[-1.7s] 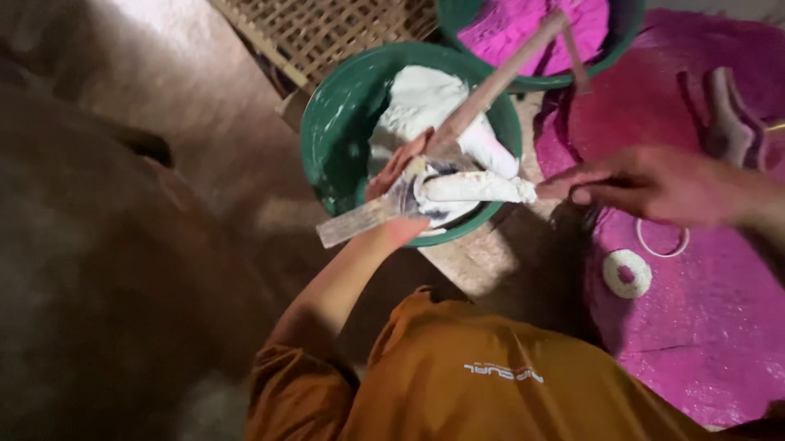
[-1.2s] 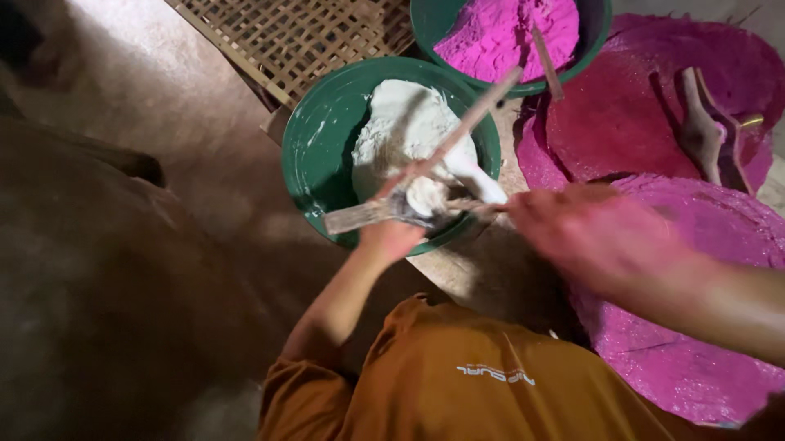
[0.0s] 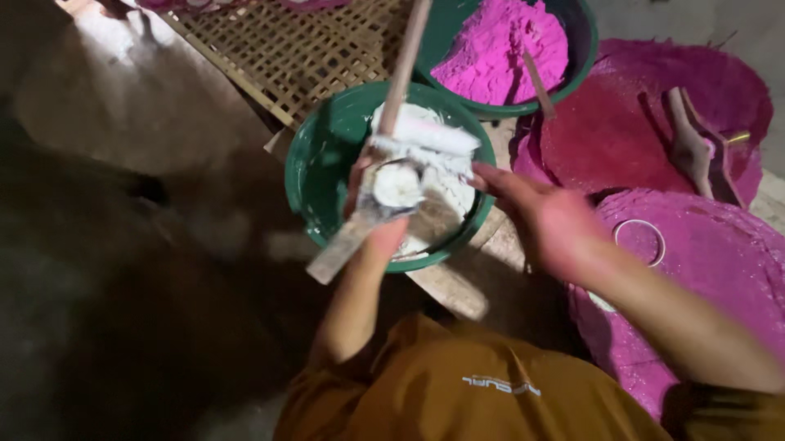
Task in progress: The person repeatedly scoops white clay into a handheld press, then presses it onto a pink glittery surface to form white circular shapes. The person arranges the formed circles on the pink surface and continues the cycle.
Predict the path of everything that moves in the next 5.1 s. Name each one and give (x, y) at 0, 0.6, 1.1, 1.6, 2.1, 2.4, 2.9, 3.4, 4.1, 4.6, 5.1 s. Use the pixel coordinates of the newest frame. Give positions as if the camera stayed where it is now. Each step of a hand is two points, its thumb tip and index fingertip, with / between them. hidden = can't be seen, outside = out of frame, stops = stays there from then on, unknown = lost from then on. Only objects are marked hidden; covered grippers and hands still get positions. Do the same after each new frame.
wooden hand press with brass barrel: (392, 184) (393, 161) (407, 171) (565, 326) (670, 361) (755, 382) outside (774, 360) (709, 304) (670, 277) (681, 273)
clay-smeared wooden spatula: (448, 168) (444, 194) (441, 205) (438, 215) stops
thin pale ring mold: (639, 244) (639, 244) (639, 244) (639, 244) (639, 244) (639, 244) (639, 244) (626, 279) (627, 284) stops
round glittery pink mat stack: (687, 300) (687, 300) (687, 300) (687, 300) (687, 300) (687, 300) (698, 303) (740, 288) stops
left hand: (412, 170)/(377, 139) (413, 171)/(357, 114) (411, 219)/(413, 219) (532, 339)/(552, 325) (598, 388)/(629, 381) (646, 249)/(663, 219) (567, 277)/(561, 241) (598, 307)/(612, 292) (645, 206)/(671, 192) (588, 184)/(611, 186) (618, 176)/(638, 185)
right hand: (511, 210)/(481, 167) (465, 215)/(453, 185) (477, 176)/(473, 118) (650, 382)/(704, 349) outside/(748, 364) outside/(718, 419) outside/(779, 403) (738, 439)/(745, 379) (768, 357)/(711, 381) (713, 313)/(675, 356) (718, 318)/(697, 346)

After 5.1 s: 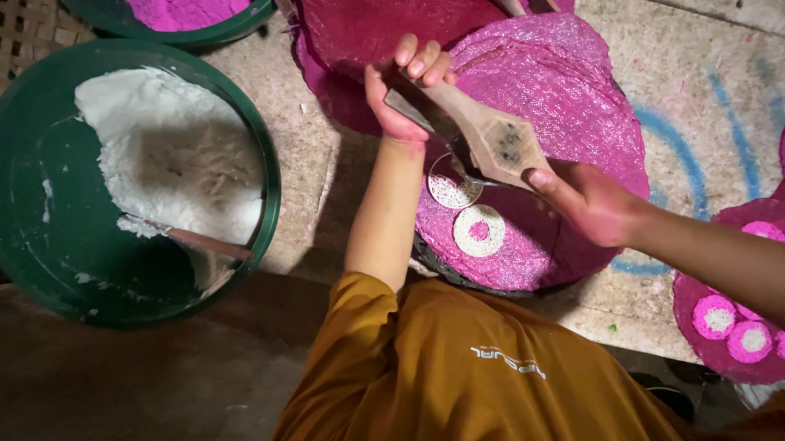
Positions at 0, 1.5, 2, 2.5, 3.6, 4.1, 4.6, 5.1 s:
wooden hand press with brass barrel: (488, 145) (666, 216) (664, 196) (610, 184) (480, 137) (464, 144) (628, 143) (686, 179)
thin pale ring mold: (455, 181) (455, 181) (453, 134) (458, 157) (451, 168) (451, 168) (453, 162) (462, 98)
round glittery pink mat stack: (530, 153) (513, 167) (508, 145) stops
left hand: (374, 71)/(402, 67) (412, 124)/(413, 101) (445, 174)/(445, 161) (454, 186)/(453, 148) (372, 85)/(391, 92) (358, 80)/(382, 94) (442, 194)/(460, 115) (458, 134)/(464, 43)
right hand: (536, 173)/(539, 198) (742, 289)/(651, 236) (737, 267)/(644, 232) (678, 246)/(604, 220) (515, 153)/(532, 171) (503, 160)/(517, 180) (690, 187)/(619, 207) (734, 236)/(648, 232)

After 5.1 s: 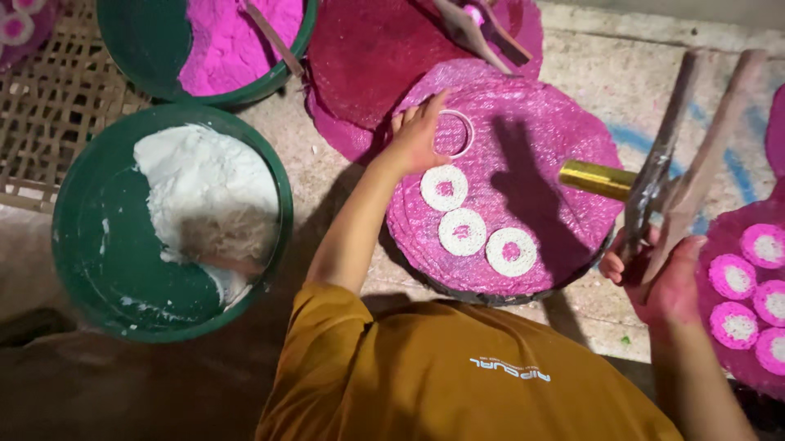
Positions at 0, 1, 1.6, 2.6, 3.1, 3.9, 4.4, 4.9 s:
wooden hand press with brass barrel: (660, 190) (434, 436) (125, 351) (142, 338) (92, 343) (318, 203) (310, 200) (328, 210)
clay-smeared wooden spatula: (223, 261) (223, 261) (223, 261) (144, 235) (253, 265) (384, 210) (410, 203) (396, 205)
left hand: (448, 164)/(445, 87) (390, 413)/(414, 373) (183, 356)/(180, 344) (162, 312)/(132, 311) (117, 320)/(65, 312) (334, 213)/(322, 183) (332, 204)/(291, 152) (351, 211)/(312, 166)
right hand: (712, 240)/(634, 243) outside/(513, 405) (157, 242)/(82, 212) (196, 291)/(205, 291) (264, 267)/(255, 269) (441, 229)/(400, 204) (476, 234)/(440, 200) (365, 237)/(359, 227)

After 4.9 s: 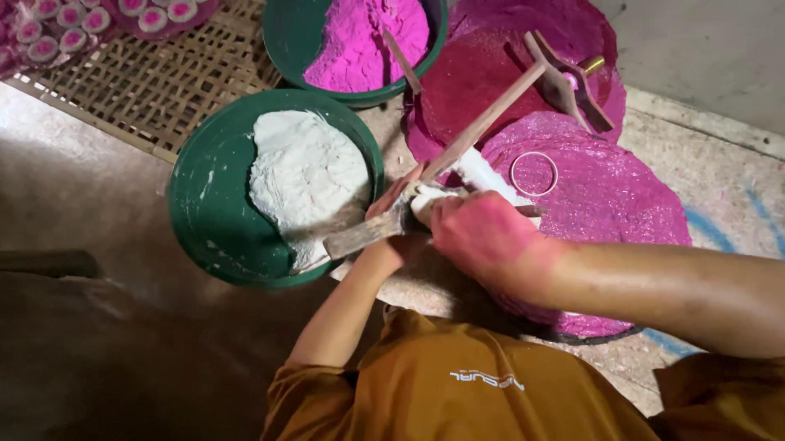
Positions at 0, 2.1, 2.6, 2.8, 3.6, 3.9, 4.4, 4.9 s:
wooden hand press with brass barrel: (420, 198) (517, 337) (578, 289) (612, 284) (633, 269) (641, 275) (624, 273) (559, 258)
clay-smeared wooden spatula: (491, 206) (344, 212) stops
thin pale ring mold: (534, 174) (534, 174) (534, 174) (534, 174) (534, 174) (486, 239) (499, 235) (496, 231)
round glittery pink mat stack: (577, 220) (577, 220) (577, 220) (557, 230) (542, 221) (552, 233) stops
left hand: (438, 205)/(419, 156) (484, 350)/(518, 318) (540, 308)/(573, 274) (531, 193)/(543, 156) (463, 255)/(429, 217) (481, 266)/(494, 203) (516, 247)/(509, 187) (477, 186)/(516, 158)
right hand: (461, 223)/(457, 213) (578, 373)/(577, 382) (624, 401)/(578, 321) (602, 387)/(601, 326) (602, 354)/(608, 303) (613, 360)/(608, 300) (624, 359)/(592, 307) (634, 296)/(590, 310)

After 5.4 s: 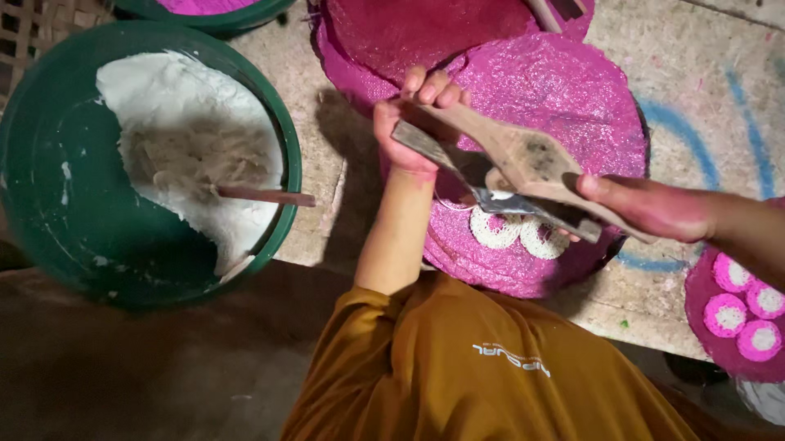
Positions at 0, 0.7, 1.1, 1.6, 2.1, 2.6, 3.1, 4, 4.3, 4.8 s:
wooden hand press with brass barrel: (515, 169) (497, 147) (473, 153) (611, 198) (683, 211) (668, 208) (646, 209) (472, 151) (475, 155) (462, 145)
thin pale ring mold: (456, 186) (456, 186) (456, 186) (462, 180) (479, 111) (446, 152) (455, 163) (447, 178) stops
left hand: (388, 98)/(412, 90) (385, 83)/(414, 73) (355, 78)/(387, 74) (467, 205)/(469, 124) (465, 135)/(458, 65) (401, 185)/(384, 157) (454, 195)/(453, 192) (342, 87)/(375, 95) (367, 102)/(387, 108) (352, 80)/(375, 88)
right hand: (579, 184)/(563, 225) (548, 175)/(549, 203) (522, 186)/(518, 213) (691, 253)/(606, 224) (744, 294)/(632, 237) (721, 287)/(616, 232) (704, 288)/(595, 234) (519, 158)/(533, 202) (518, 166)/(535, 204) (499, 163)/(507, 182)

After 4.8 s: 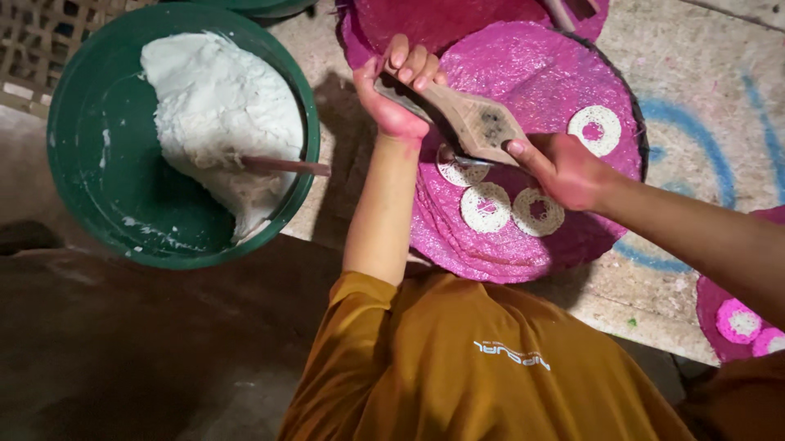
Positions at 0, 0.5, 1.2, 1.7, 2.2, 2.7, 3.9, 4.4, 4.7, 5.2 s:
wooden hand press with brass barrel: (476, 126) (587, 139) (698, 192) (669, 179) (640, 170) (497, 128) (517, 139) (654, 176) (687, 204) (712, 215)
thin pale ring mold: (462, 162) (462, 162) (471, 91) (460, 140) (470, 154) (467, 152) (467, 152) (472, 160) (475, 164) (479, 166)
round glittery pink mat stack: (521, 151) (521, 151) (521, 151) (533, 157) (539, 161) stops
left hand: (371, 60)/(392, 68) (462, 130)/(462, 94) (449, 107)/(431, 55) (436, 170)/(408, 129) (465, 182)/(471, 145) (372, 56)/(413, 78) (412, 77)/(451, 76) (491, 168)/(479, 125) (505, 168)/(492, 141) (496, 151)/(495, 148)
right hand: (511, 144)/(519, 167) (649, 167)/(615, 201) (756, 253)/(668, 237) (727, 232)/(663, 239) (688, 221)/(615, 212) (540, 142)/(545, 184) (566, 147)/(566, 183) (693, 220)/(634, 221) (715, 258)/(656, 255) (736, 269)/(663, 260)

